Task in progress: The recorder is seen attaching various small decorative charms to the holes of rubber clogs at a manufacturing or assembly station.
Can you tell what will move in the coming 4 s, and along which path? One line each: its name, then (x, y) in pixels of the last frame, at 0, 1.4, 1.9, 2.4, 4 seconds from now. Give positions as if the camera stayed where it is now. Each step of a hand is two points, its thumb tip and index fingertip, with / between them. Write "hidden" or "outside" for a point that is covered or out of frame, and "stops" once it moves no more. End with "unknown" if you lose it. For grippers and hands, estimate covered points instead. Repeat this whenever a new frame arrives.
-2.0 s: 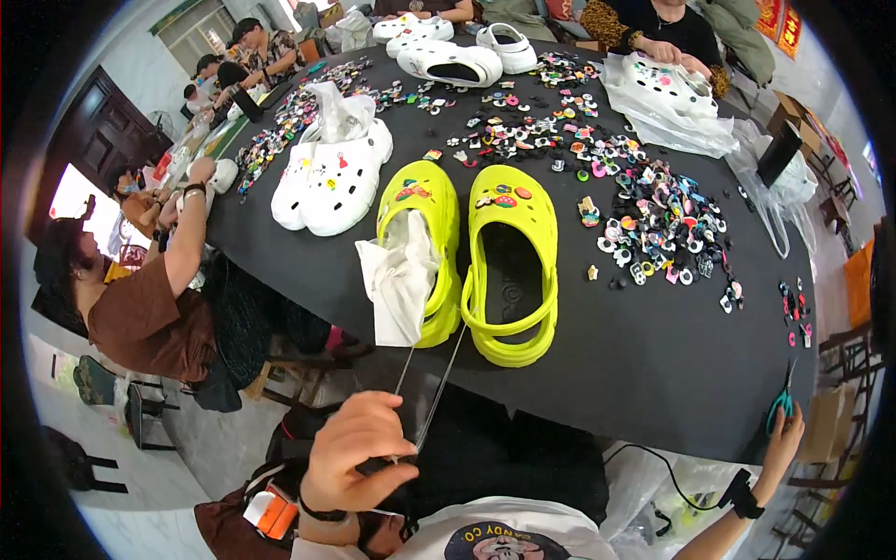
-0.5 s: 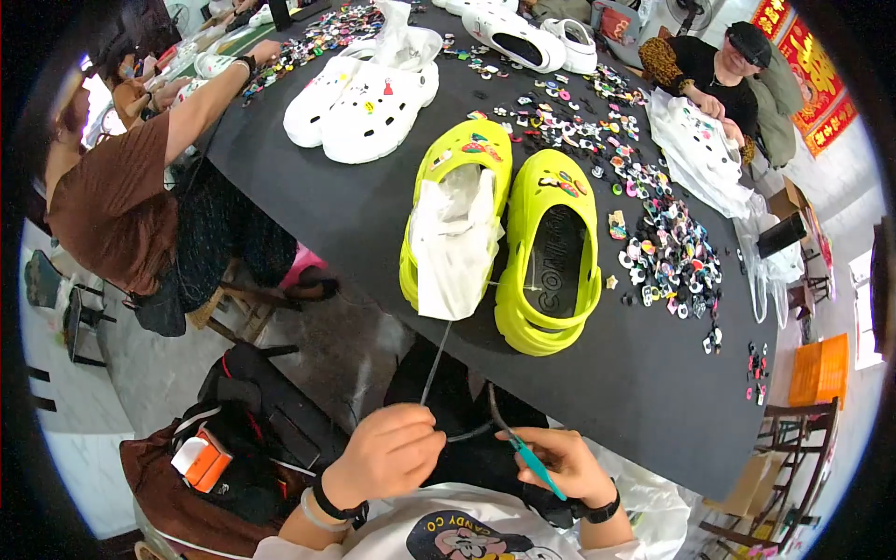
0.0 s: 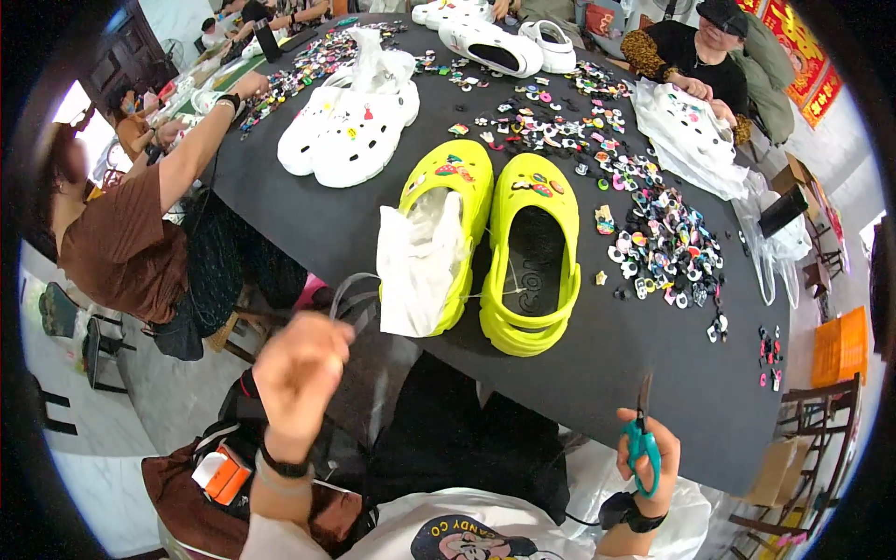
teal-handled scissors: (641, 434) hidden hidden (742, 423) (734, 426)
lime green clog without stuffing: (532, 248) (532, 248) (532, 248) (532, 248) (429, 256)
lime green clog with paper stuffing: (438, 234) (438, 234) (438, 234) (438, 234) (465, 181)
black and white cartoon charm: (519, 185) hidden hidden hidden (448, 214)
yellow and orange charm: (463, 175) hidden hidden hidden (448, 189)
blue and yellow balloon charm: (539, 178) hidden hidden hidden (466, 235)
left hand: (339, 365)/(333, 360) (299, 544)/(302, 547) outside (292, 517)/(291, 512) (402, 202)/(408, 184)

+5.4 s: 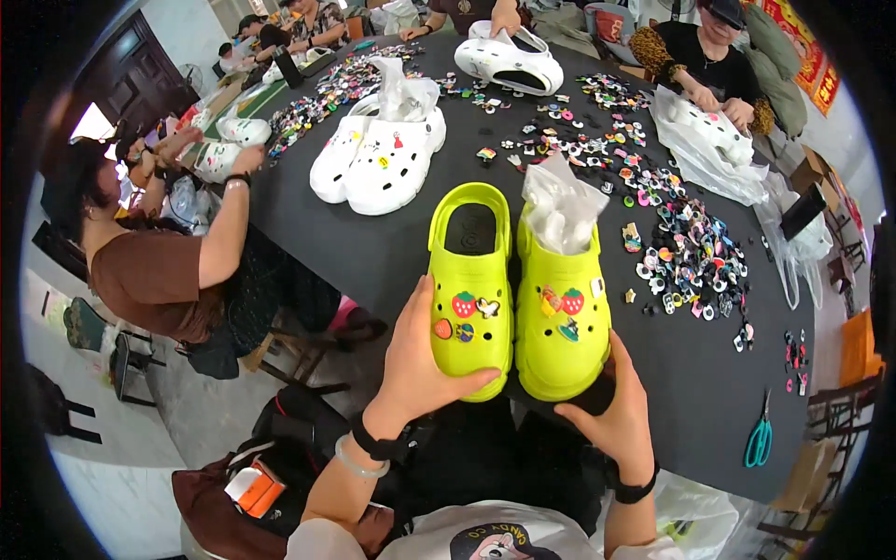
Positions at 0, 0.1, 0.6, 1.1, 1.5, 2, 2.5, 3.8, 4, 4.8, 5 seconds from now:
lime green clog without stuffing: (470, 287) (479, 303) (491, 327) (506, 319) (502, 328) (503, 320) (499, 325) (487, 333) stops
lime green clog with paper stuffing: (563, 287) (573, 305) (596, 329) stops
black and white cartoon charm: (487, 308) (498, 333) (520, 364) (538, 353) (531, 368) (549, 345) (653, 389) (677, 379) stops
yellow and orange charm: (550, 301) (563, 326) (604, 348) (604, 348) (604, 348) (604, 348) (604, 348) (604, 348) (605, 364) (611, 359) (656, 367)
blue and yellow balloon charm: (465, 332) (475, 357) (496, 391) (515, 382) (513, 382) (511, 383) (501, 384) (483, 396) stops
left hand: (488, 373)/(431, 279) (498, 400)/(435, 299) (513, 436)/(447, 336) (531, 427)/(462, 331) (522, 435)/(458, 340) (519, 431)/(462, 334) (511, 430)/(457, 335) (507, 451)/(443, 347) (513, 452)/(451, 346) unknown
right hand: (560, 410)/(613, 335) (569, 432)/(624, 357) (564, 436)/(639, 366) (593, 430)/(610, 384) (503, 387)/(543, 367) (544, 353)/(554, 358) (654, 400)/(653, 392) (578, 420)/(614, 382) (570, 389)/(611, 377) (607, 376)/(621, 372) (656, 362)/(659, 373)

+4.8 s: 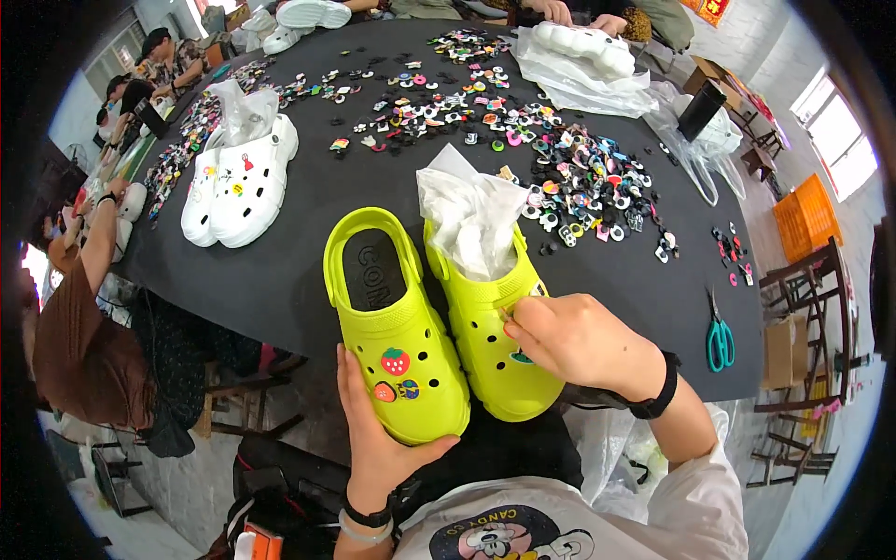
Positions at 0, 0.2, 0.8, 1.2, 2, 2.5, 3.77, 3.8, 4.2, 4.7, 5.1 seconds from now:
yellow and orange charm: (507, 321) (561, 313) (644, 293) stops
blue and yellow balloon charm: (403, 391) (402, 391) (389, 395) (390, 395) (393, 398) (393, 399) (401, 379) (401, 379) (390, 381) (376, 384) (367, 364)
right hand: (514, 337)/(527, 329) (561, 307)/(571, 317) (655, 306)/(657, 302) (519, 419)/(555, 315) (539, 328)/(546, 303) (570, 325)/(574, 323) (541, 391)/(536, 370) (541, 393)/(537, 371) (534, 400)/(533, 377) (525, 406)/(522, 388) (497, 437)/(486, 426)

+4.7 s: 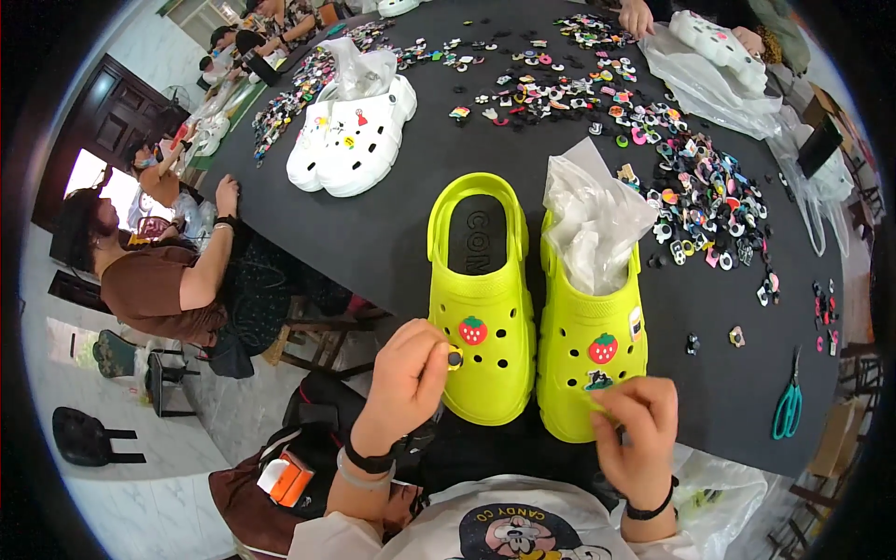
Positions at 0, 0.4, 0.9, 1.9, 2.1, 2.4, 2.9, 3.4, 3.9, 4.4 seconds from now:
blue and yellow balloon charm: (454, 358) (450, 337) (446, 310) (455, 305) (450, 307) (443, 309) (441, 306) (441, 305) (448, 303) (468, 307)
left hand: (446, 349)/(443, 352) (420, 310)/(410, 300) (441, 324)/(437, 305) (474, 361)/(458, 311) (477, 345)/(472, 304) (452, 348)/(443, 318) (437, 324)/(433, 304) (436, 322)/(435, 307) (440, 322)/(440, 305) (462, 349)/(464, 318)
right hand: (592, 419)/(595, 401) (554, 443)/(548, 430) (549, 441)/(539, 425) (530, 449)/(508, 418) (539, 449)/(506, 409) stops

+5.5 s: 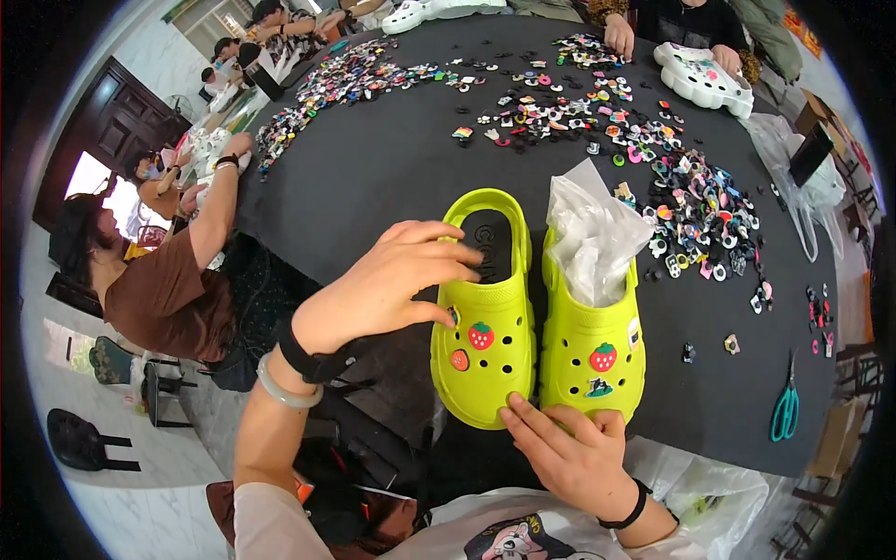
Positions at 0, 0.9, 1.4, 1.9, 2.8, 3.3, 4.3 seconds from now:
black and white cartoon charm: (689, 353) (689, 353) (689, 353) (689, 353) (701, 375) (664, 383) (643, 381)
left hand: (450, 315)/(464, 263) (423, 363)/(417, 349) (464, 386)/(446, 357) (449, 368)/(436, 364) (543, 436)/(542, 409) (570, 455)/(556, 410) (559, 454)/(537, 385)
right hand: (541, 448)/(513, 409) (625, 426)/(633, 411) (599, 397)/(622, 381) (603, 399)/(622, 380) (709, 389)/(699, 369) (672, 388)/(659, 370) (644, 386)/(640, 367)

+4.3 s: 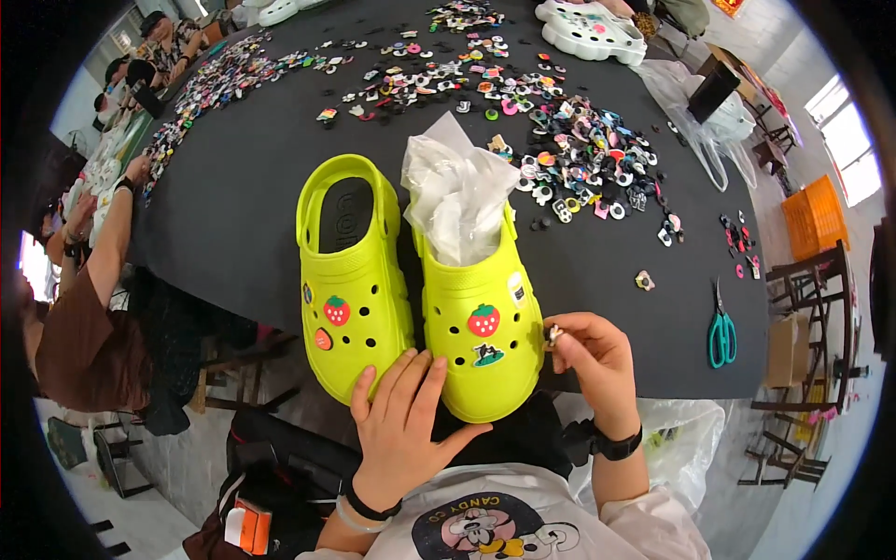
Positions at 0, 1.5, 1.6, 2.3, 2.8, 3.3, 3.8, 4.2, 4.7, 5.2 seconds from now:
lime green clog with paper stuffing: (476, 291) (476, 291) (476, 291) (473, 295) (532, 329) (529, 330) (527, 325) (511, 325) (504, 297) (497, 289)
black and white cartoon charm: (553, 336) (445, 325) (434, 314) (435, 322) (514, 360) (511, 352) (520, 351) (497, 356) (472, 317) (459, 308)
left hand: (483, 428)/(435, 362) (429, 330)/(430, 312) (418, 321)/(419, 310) (416, 328)/(423, 315) (488, 367)/(499, 354) (501, 353)/(524, 302) (508, 343)/(528, 305) (393, 375)/(398, 350) (512, 419)/(482, 349) (462, 445)/(437, 388)
right hand: (555, 341)/(547, 322) (472, 348)/(461, 310) (492, 358)/(484, 307) (470, 432)/(522, 308) (536, 455)/(578, 344) (532, 453)/(581, 338) (533, 456)/(587, 337) (562, 443)/(602, 331) (526, 422)/(569, 336) (647, 296)/(653, 273)

